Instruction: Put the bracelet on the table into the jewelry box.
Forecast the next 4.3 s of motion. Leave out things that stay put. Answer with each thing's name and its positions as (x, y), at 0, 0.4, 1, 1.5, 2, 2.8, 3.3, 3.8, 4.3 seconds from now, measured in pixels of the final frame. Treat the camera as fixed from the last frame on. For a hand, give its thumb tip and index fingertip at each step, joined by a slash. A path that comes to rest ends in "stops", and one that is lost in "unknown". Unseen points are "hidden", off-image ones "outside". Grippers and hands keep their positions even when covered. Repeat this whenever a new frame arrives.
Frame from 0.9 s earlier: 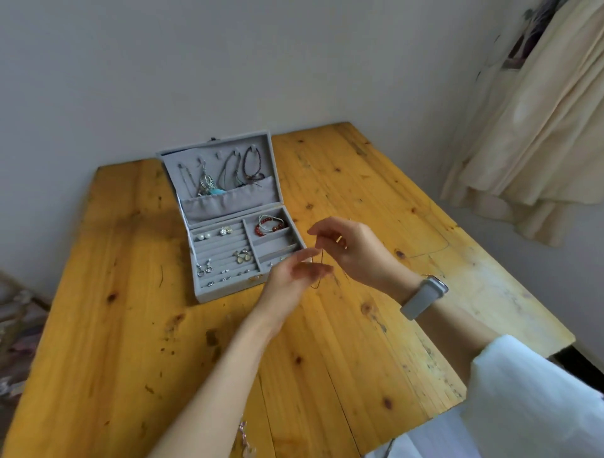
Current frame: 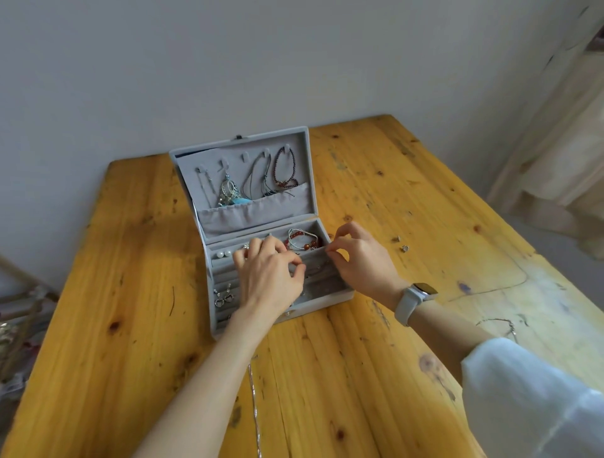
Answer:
thin chain bracelet: (312, 251) (307, 271) stops
silver pendant necklace: (255, 411) (255, 411) outside outside (571, 326) (522, 217) (441, 154) (434, 169) (436, 171)
gold bangle bracelet: (496, 330) (496, 330) (496, 330) (496, 330) (492, 336) (463, 206) (394, 154) (403, 188) (418, 189)
left hand: (302, 257)/(298, 254) (302, 332)/(300, 319) (213, 454)/(204, 411) (262, 415)/(260, 394) (495, 350)/(484, 324) (464, 192)/(474, 195) (397, 150)/(403, 149) (394, 179)/(400, 178) (415, 176)/(420, 174)
right hand: (329, 248)/(326, 246) (350, 317)/(338, 309) (246, 376)/(256, 364) (337, 358)/(328, 371) outside (560, 153)/(562, 157) (465, 134)/(459, 138) (447, 156)/(437, 156) (430, 186)/(423, 175)

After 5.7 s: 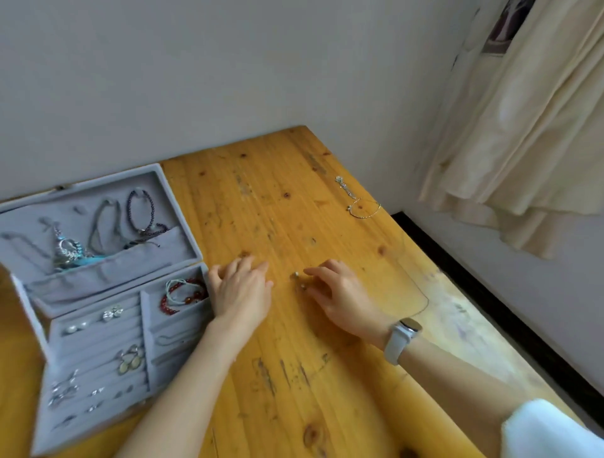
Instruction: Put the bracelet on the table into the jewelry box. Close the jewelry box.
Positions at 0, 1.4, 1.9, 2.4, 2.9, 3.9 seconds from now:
gray jewelry box: (111, 302) (111, 302) (111, 302) (167, 299) (165, 302) (185, 305)
small silver earring: (295, 276) (379, 227) stops
small silver earring: (304, 286) (387, 225) stops
left hand: (270, 270)/(266, 249) (371, 222)/(375, 216) (320, 249)/(322, 234) (30, 219)/(8, 184) outside (66, 457)/(72, 403)
right hand: (309, 284)/(305, 266) (392, 223)/(388, 219) (372, 243)/(365, 230) (114, 190)/(92, 159) (75, 222)/(77, 216) (176, 420)/(141, 400)

